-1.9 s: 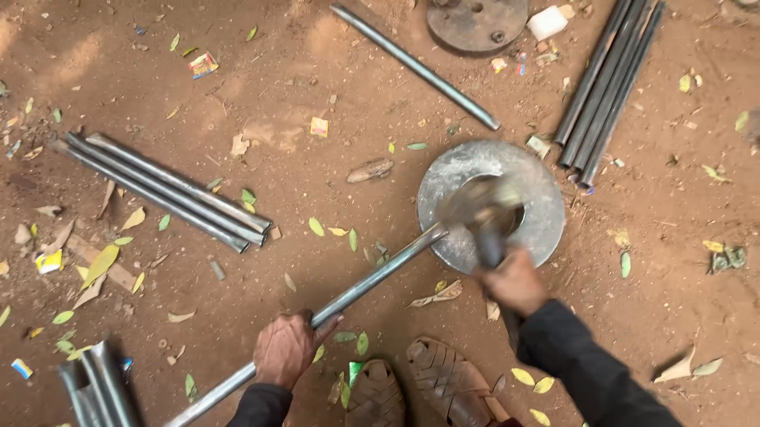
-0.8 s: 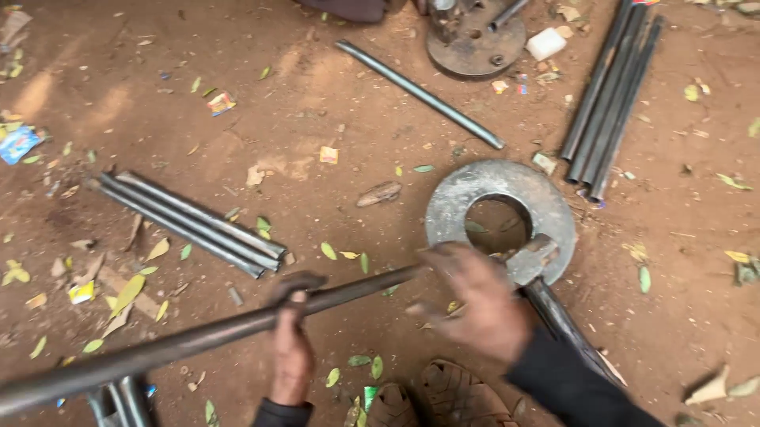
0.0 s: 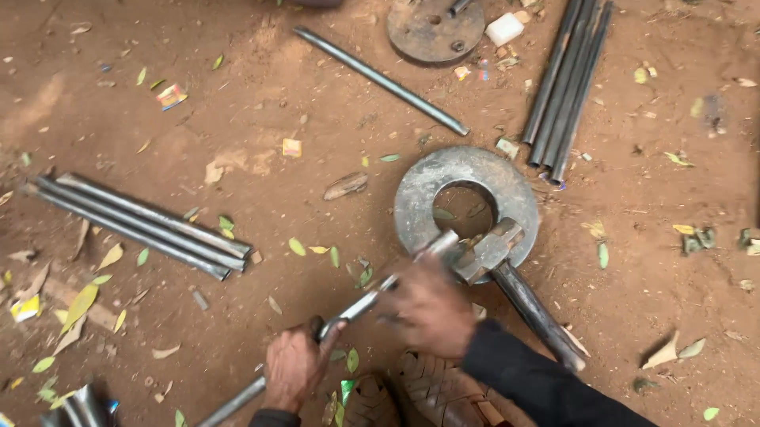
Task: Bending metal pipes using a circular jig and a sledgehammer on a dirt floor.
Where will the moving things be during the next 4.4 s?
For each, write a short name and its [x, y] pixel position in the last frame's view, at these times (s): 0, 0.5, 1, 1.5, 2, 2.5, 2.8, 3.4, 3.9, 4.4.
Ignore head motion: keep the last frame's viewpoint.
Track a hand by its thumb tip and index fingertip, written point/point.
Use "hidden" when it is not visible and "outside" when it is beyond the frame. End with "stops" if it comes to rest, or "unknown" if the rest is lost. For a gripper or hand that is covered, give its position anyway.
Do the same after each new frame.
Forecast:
long steel pipe: [323, 334] [303, 339] [322, 336] [296, 346] [320, 352] [331, 330] [314, 345] [311, 346] [301, 320] [316, 308]
short-handled sledgehammer: [513, 285] [509, 284] [514, 272] [559, 264] [534, 280] [497, 298] [560, 261] [497, 306] stops
left hand: [338, 326]/[323, 339] [313, 333]/[296, 345] [340, 331]/[321, 332] [313, 334]/[298, 345] [326, 346]/[310, 357] [337, 330]/[321, 335] [322, 339]/[306, 354] [339, 323]/[323, 342] [340, 297]/[321, 302] [340, 301]/[310, 318]
right hand: [395, 323]/[381, 295] [500, 305]/[508, 288] [501, 301]/[507, 294] [530, 292]/[535, 284] [519, 302]/[524, 293] [490, 327]/[496, 330] [534, 290]/[538, 280] [488, 323]/[493, 324] [493, 323]/[488, 321] [497, 319]/[488, 326]

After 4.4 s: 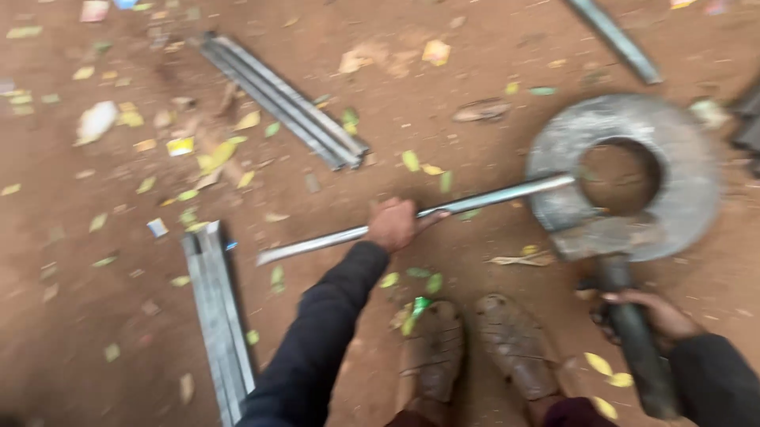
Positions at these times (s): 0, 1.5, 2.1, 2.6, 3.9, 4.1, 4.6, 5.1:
long steel pipe: [416, 218] [396, 225] stops
short-handled sledgehammer: [619, 285] outside outside [730, 141] [705, 169] [704, 164] [636, 281] [634, 283]
right hand: [609, 296]/[591, 299] [709, 202]/[751, 189] outside [676, 184]/[688, 184] [653, 200]/[662, 194] [649, 194]/[659, 190] [609, 297]/[622, 297] [608, 298]/[633, 296]

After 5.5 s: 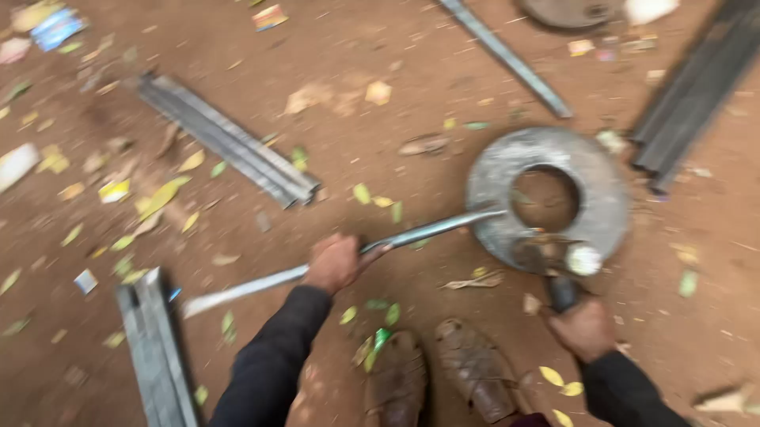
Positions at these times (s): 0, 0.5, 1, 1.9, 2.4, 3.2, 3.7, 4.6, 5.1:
long steel pipe: [347, 257] [370, 240] [349, 262] [352, 260] [345, 264] [370, 252] [370, 244] [370, 244] [369, 258]
short-handled sledgehammer: [563, 291] [568, 256] [662, 234] [595, 201] [593, 191] [601, 279] [591, 274] [593, 262] [583, 277]
left hand: [387, 249]/[362, 252] [383, 238]/[357, 248] [389, 251]/[361, 258] [403, 248]/[372, 257] [400, 251]/[371, 254] [394, 248]/[367, 255] [395, 277]/[379, 263] [368, 271]/[351, 236] [373, 265]/[370, 246]
right hand: [542, 307]/[563, 298] [549, 287]/[562, 279] [616, 263]/[629, 254] [564, 227]/[573, 232] [559, 223]/[565, 217] [575, 299]/[583, 306] [567, 291]/[576, 299] [563, 284]/[574, 294] [560, 296]/[567, 301]

